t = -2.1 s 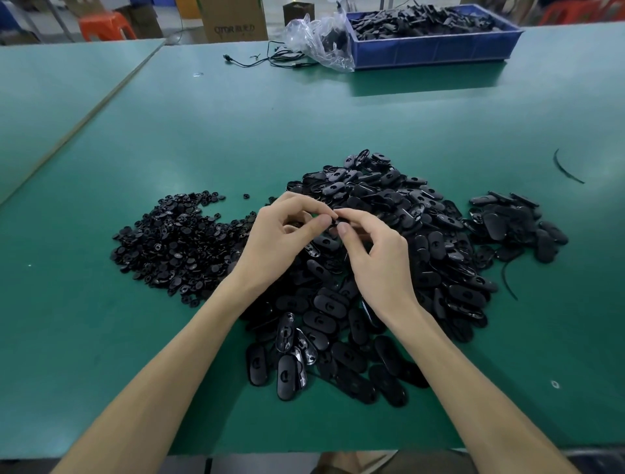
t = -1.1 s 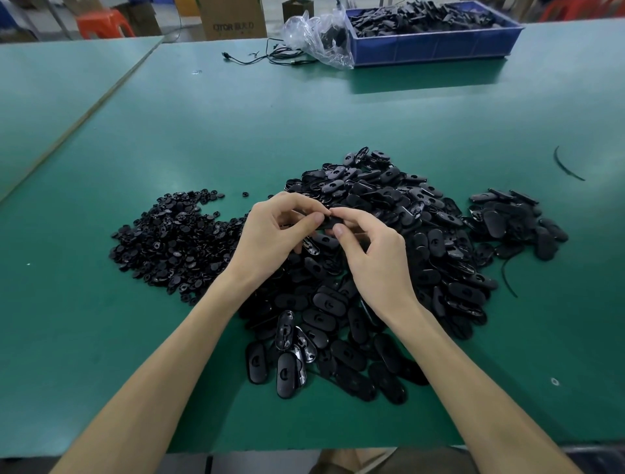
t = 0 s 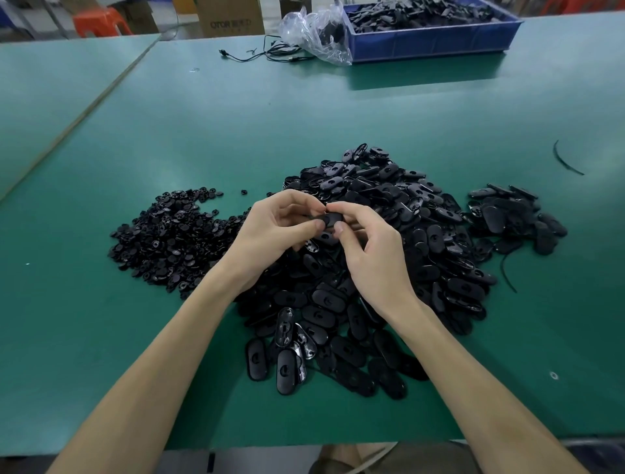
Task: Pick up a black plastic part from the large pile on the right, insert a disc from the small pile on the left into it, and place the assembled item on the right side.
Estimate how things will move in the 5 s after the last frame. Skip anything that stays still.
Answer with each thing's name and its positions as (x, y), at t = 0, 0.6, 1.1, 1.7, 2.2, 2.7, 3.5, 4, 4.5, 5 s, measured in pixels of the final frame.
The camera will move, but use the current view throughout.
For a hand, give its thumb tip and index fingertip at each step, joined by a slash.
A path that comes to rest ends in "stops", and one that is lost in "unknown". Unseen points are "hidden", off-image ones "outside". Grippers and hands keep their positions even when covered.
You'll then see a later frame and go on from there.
black oval plastic part: (330, 220) (326, 221) (328, 221) (327, 221) (330, 219) (314, 223) (330, 219) (327, 222) (323, 226) (328, 223)
left hand: (321, 227)/(321, 212) (317, 227)/(320, 213) (318, 225)/(321, 216) (321, 227)/(320, 220) (324, 221)/(322, 214) (315, 212)/(310, 206) (323, 221)/(328, 212) (320, 227)/(327, 215) (314, 230)/(326, 223) (320, 227)/(326, 214)
right hand: (342, 225)/(331, 206) (339, 227)/(326, 208) (340, 226)/(326, 208) (340, 224)/(320, 207) (332, 225)/(334, 216) (330, 223)/(329, 224) (338, 219)/(338, 214) (337, 220)/(337, 216) (330, 227)/(330, 225) (339, 221)/(338, 218)

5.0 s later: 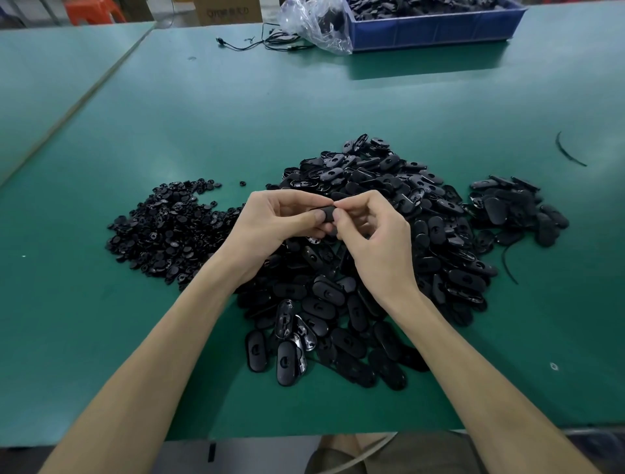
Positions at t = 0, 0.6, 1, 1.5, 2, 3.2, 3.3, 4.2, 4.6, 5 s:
black oval plastic part: (328, 214) (329, 215) (326, 215) (391, 165) (499, 192) hidden hidden hidden hidden hidden
left hand: (320, 218)/(326, 205) (321, 220)/(328, 207) (319, 219)/(326, 210) (375, 168)/(379, 162) (479, 188)/(481, 185) (234, 192)/(229, 190) (238, 192)/(234, 191) (248, 192)/(238, 195) (242, 190)/(232, 195) (256, 195)/(242, 201)
right hand: (339, 213)/(338, 210) (338, 216)/(339, 213) (335, 216)/(335, 212) (336, 217)/(338, 202) (322, 228)/(321, 215) (318, 237)/(316, 217) (318, 237)/(319, 219) (313, 238)/(314, 219) (323, 239)/(317, 231) (327, 226)/(322, 220)

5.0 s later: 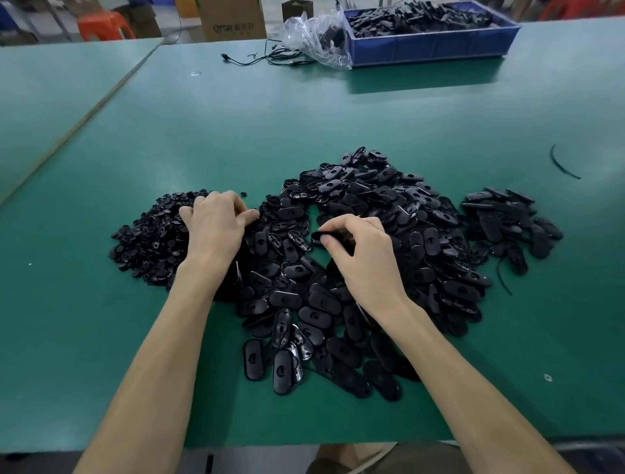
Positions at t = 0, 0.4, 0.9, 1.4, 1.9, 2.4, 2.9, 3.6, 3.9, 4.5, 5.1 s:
black oval plastic part: (329, 237) (327, 232) (332, 227) (338, 226) (339, 225) stops
left hand: (256, 206)/(243, 211) (249, 190)/(237, 199) (265, 177)/(261, 188) (317, 208)/(310, 204) (317, 214)/(324, 208) (322, 214)/(328, 206) (326, 219)/(328, 207) (327, 212)/(319, 211) (329, 218)/(320, 219) (324, 215)/(313, 213) (328, 222)/(323, 218)
right hand: (325, 237)/(320, 230) (324, 233)/(322, 225) (332, 229)/(329, 220) (334, 229)/(331, 218) (337, 232)/(340, 209) (337, 232)/(340, 208) (337, 232)/(343, 207) (338, 232)/(341, 207) (338, 233)/(346, 203) (341, 234)/(343, 207) (346, 230)/(341, 204)

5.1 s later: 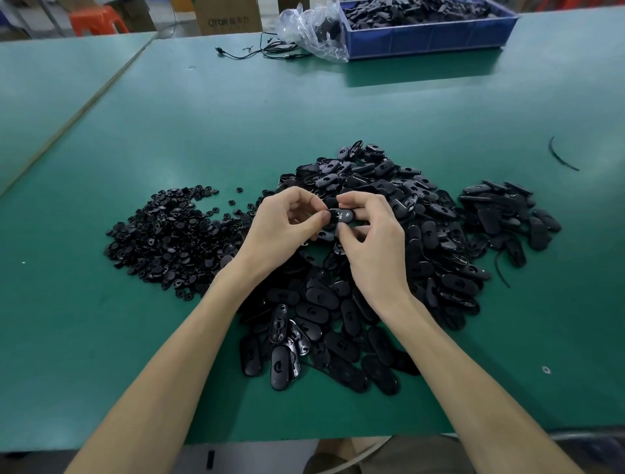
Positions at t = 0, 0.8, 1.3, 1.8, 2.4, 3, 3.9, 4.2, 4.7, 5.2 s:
black oval plastic part: (339, 216) (337, 214) (335, 214) (336, 215) (334, 212) (325, 209) (335, 208) (337, 207) (333, 208) (332, 211)
left hand: (325, 217)/(320, 213) (327, 218)/(321, 214) (325, 218)/(320, 215) (327, 218)/(322, 216) (327, 213)/(323, 204) (325, 208)/(323, 193) (325, 217)/(331, 196) (324, 213)/(333, 199) stops
right hand: (344, 225)/(338, 198) (341, 224)/(332, 199) (342, 224)/(333, 199) (340, 224)/(332, 201) (341, 221)/(336, 197) (335, 216)/(336, 207) (351, 206)/(345, 201) (353, 205)/(348, 202) (343, 206)/(341, 204) (344, 208)/(341, 207)

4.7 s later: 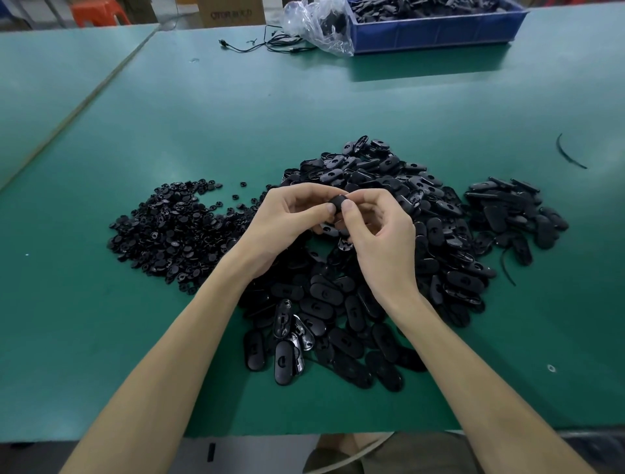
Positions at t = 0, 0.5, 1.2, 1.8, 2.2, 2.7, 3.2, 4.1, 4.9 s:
black oval plastic part: (338, 203) (337, 206) (335, 208) (343, 206) (342, 206) (340, 207) (339, 207) (498, 197) hidden
left hand: (329, 210)/(341, 199) (329, 211)/(340, 198) (323, 211)/(342, 201) (334, 214)/(342, 194) (332, 214)/(340, 195) (333, 214)/(343, 196) (332, 211)/(342, 199) (483, 198)/(494, 194) (309, 171)/(335, 156)
right hand: (348, 202)/(346, 200) (349, 203)/(346, 203) (342, 210)/(343, 209) (355, 202)/(352, 203) (354, 203)/(352, 204) (352, 199)/(352, 204) (349, 200)/(349, 204) (332, 225)/(333, 210) (322, 238)/(323, 220)

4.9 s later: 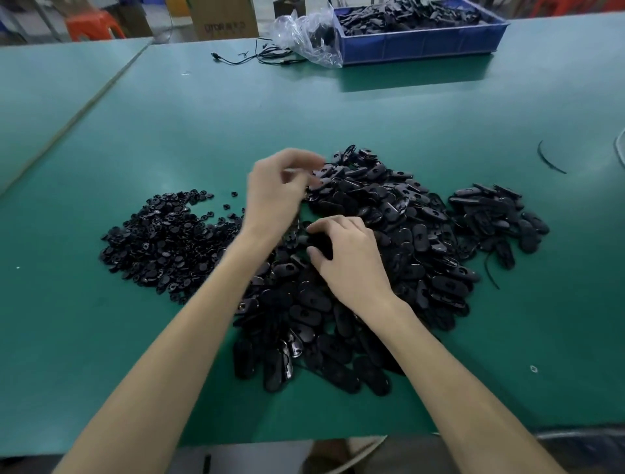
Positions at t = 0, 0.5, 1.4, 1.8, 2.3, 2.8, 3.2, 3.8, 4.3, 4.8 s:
black oval plastic part: hidden (311, 236) (311, 236) (311, 236) (311, 236) (311, 236) (311, 228) (313, 220) (310, 225) (309, 231)
left hand: (297, 180)/(321, 165) (238, 214)/(236, 208) (231, 201)/(231, 202) (237, 201)/(228, 206) (277, 210)/(272, 212) (305, 235)/(307, 226) (295, 223)/(299, 220) (293, 223)/(287, 215) (298, 228)/(298, 218) (301, 227)/(296, 220)
right hand: (311, 245)/(312, 227) (315, 237)/(311, 235) (320, 224)/(313, 225) (319, 225)/(315, 228) (320, 222)/(316, 225) (317, 221)/(315, 226) (307, 236)/(308, 217) (309, 235)/(318, 219) (299, 240)/(309, 228) (319, 221)/(311, 224)

